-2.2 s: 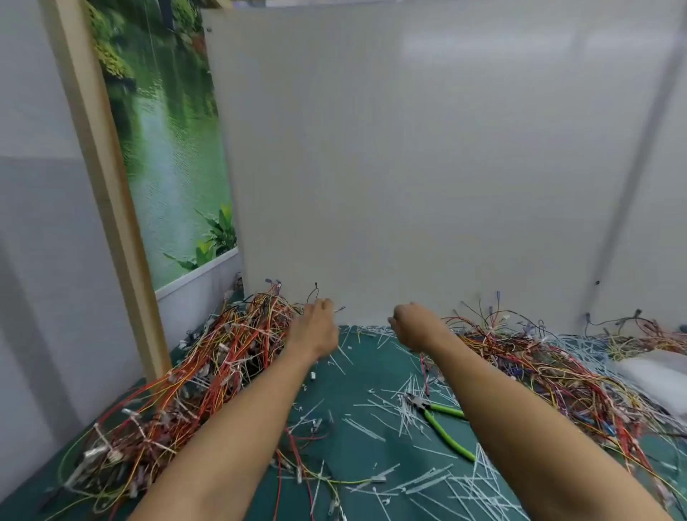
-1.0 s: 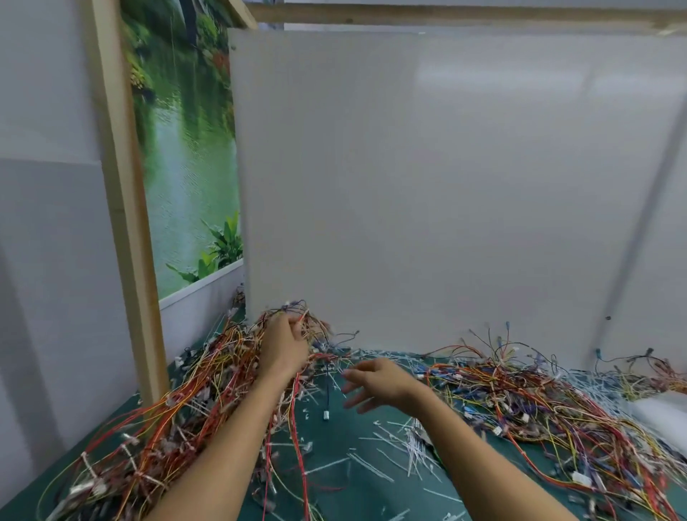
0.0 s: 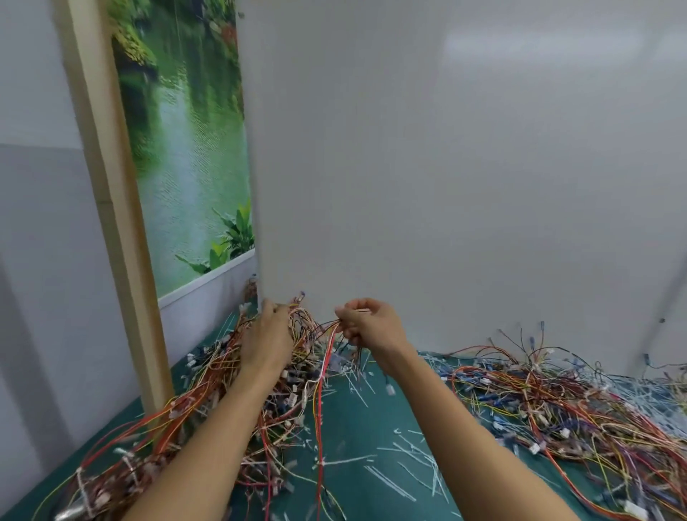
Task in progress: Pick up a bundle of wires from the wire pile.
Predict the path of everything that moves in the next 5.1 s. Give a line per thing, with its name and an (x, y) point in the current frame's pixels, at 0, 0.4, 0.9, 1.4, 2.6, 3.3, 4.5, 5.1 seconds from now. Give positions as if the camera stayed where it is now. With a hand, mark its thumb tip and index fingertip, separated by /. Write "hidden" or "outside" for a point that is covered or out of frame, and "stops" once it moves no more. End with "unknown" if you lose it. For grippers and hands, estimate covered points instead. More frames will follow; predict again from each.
red multicolored wire harness: (325, 360) (358, 351) (364, 380) (417, 299) (447, 343) (445, 353) (435, 331) (426, 329)
large bundle of red and yellow wires: (209, 414) (250, 403) (246, 385) stops
left hand: (279, 327)/(286, 315) (257, 309)/(262, 307) (356, 392)/(346, 383) (412, 316)/(410, 318) (422, 340)/(436, 323) (374, 313)/(376, 318) (374, 312)/(384, 324) (350, 295)/(364, 302)
right hand: (336, 312)/(345, 312) (404, 309)/(403, 303) (396, 375)/(400, 355) (432, 289)/(429, 289) (418, 341)/(411, 339) (470, 334)/(447, 342) (462, 325)/(459, 329) (459, 328)/(453, 325)

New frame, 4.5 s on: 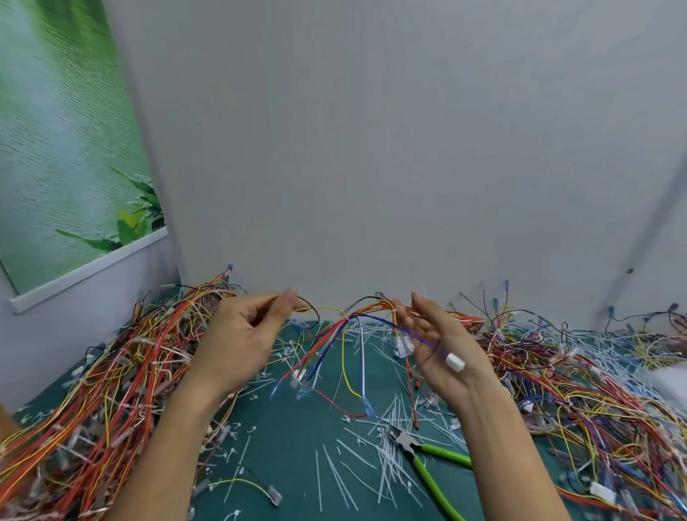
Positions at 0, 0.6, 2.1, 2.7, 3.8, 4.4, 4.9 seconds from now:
red multicolored wire harness: (376, 309) (364, 307) (380, 331) (402, 380) (362, 442) (380, 442) (378, 447)
large bundle of red and yellow wires: (140, 387) (140, 387) (85, 436) (108, 418) stops
left hand: (291, 292)/(307, 306) (256, 271)/(278, 280) (218, 288)/(225, 275) (244, 332)/(247, 322) (190, 380)/(210, 356) (286, 321)/(273, 317) (299, 298)/(307, 322)
right hand: (409, 298)/(406, 303) (406, 302)/(402, 298) (400, 309)/(387, 305) (438, 321)/(449, 380) (261, 322)/(273, 333) (342, 271)/(335, 282) (331, 323)/(329, 334)

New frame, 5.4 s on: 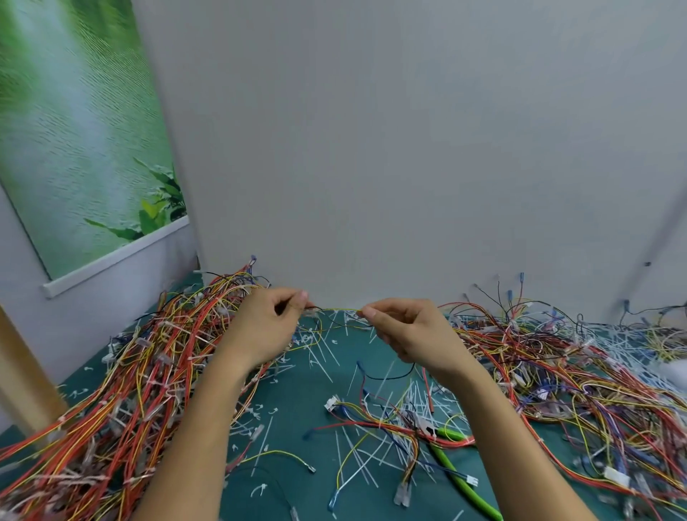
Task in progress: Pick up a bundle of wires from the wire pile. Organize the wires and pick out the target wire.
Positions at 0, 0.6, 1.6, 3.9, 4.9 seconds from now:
red multicolored wire harness: (399, 428) (409, 430) (398, 392) (406, 301) (397, 343)
left hand: (303, 291)/(315, 301) (297, 283)/(305, 300) (239, 270)/(241, 264) (309, 273)/(322, 256) (322, 280)/(323, 268)
right hand: (367, 309)/(360, 317) (374, 321)/(368, 336) (402, 412)/(410, 406) (490, 300)/(459, 298) (443, 306)/(435, 305)

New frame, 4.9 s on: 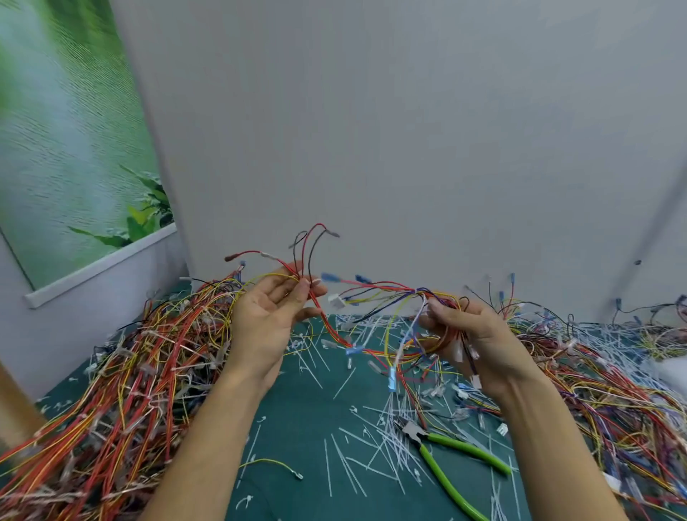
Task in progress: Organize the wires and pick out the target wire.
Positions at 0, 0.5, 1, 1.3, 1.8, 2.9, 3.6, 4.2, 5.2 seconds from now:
red multicolored wire harness: (381, 349) (375, 314) (377, 316) (384, 349) (393, 350) (381, 301) (384, 274) (389, 292) (393, 304)
left hand: (305, 286)/(306, 274) (259, 271)/(264, 264) (272, 283)/(283, 271) (293, 287)/(304, 273) (303, 288)/(310, 274) (288, 274)/(310, 273) (305, 277)/(322, 261) (290, 271)/(313, 272) (356, 300)/(374, 311)
right hand: (427, 310)/(419, 309) (463, 284)/(452, 292) (463, 288)/(456, 282) (460, 292)/(447, 275) (445, 277)/(427, 274) (491, 277)/(456, 273) (483, 274)/(454, 262) (449, 283)/(443, 260) (449, 272)/(425, 276)

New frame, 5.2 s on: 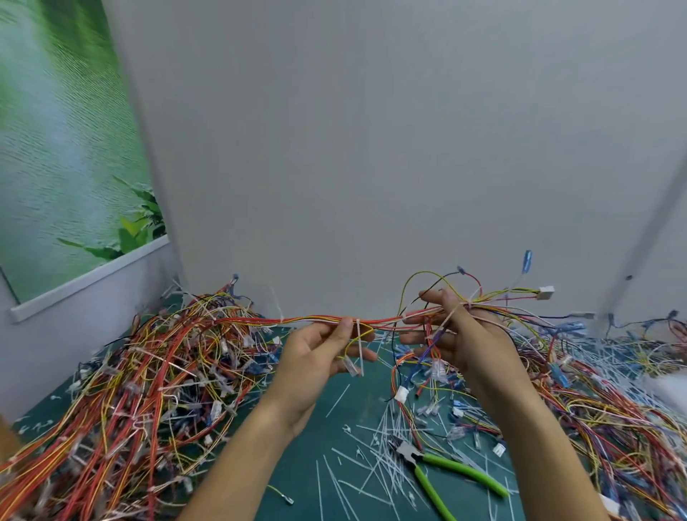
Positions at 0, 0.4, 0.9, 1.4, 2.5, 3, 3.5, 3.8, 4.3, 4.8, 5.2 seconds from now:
red multicolored wire harness: (386, 321) (387, 334) (390, 343) (393, 331) (382, 310) (378, 305) (379, 304) (379, 305) (383, 306) (387, 296) (400, 296)
left hand: (349, 317)/(367, 328) (359, 328)/(377, 329) (371, 339)/(387, 352) (379, 336)/(394, 319) (350, 315)/(358, 313) (341, 314)/(351, 318) (340, 316)/(353, 318) (340, 316)/(353, 318) (342, 314)/(353, 319) (301, 297)/(331, 297) (266, 289)/(270, 301)
right hand: (443, 289)/(418, 293) (439, 306)/(423, 287) (450, 300)/(443, 285) (429, 296)/(416, 286) (413, 306)/(409, 304) (453, 293)/(436, 278) (445, 300)/(434, 275) (444, 300)/(434, 274) (466, 283)/(439, 283) (470, 292)/(457, 286) (532, 272)/(523, 283)

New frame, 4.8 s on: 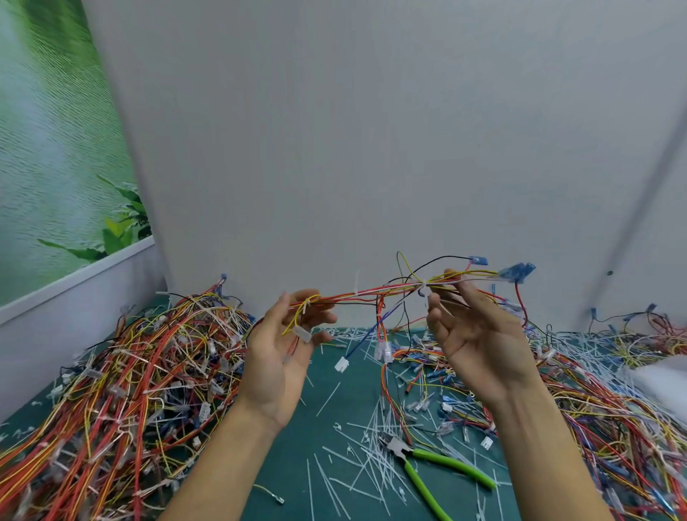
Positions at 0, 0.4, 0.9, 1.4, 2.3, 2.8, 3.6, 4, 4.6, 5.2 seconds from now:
red multicolored wire harness: (376, 292) (388, 292) (328, 455) (303, 477) (312, 462) (311, 463) (318, 472) (319, 476) (317, 467) (338, 458)
left hand: (290, 294)/(320, 294) (255, 287)/(259, 299) (293, 300)/(312, 308) (321, 334)/(330, 336) (340, 325)/(347, 347) (347, 341)/(346, 343) (357, 345)/(359, 359) (349, 344)/(350, 340) (310, 331)/(310, 338) (326, 331)/(324, 335)
right hand: (457, 287)/(444, 282) (516, 267)/(508, 277) (373, 431)/(354, 419) (377, 463)/(353, 464) (362, 345)/(349, 335) (361, 344)/(344, 303) (364, 347)/(372, 359) (382, 465)/(405, 424) (410, 488)/(414, 449) (407, 468)/(407, 445)

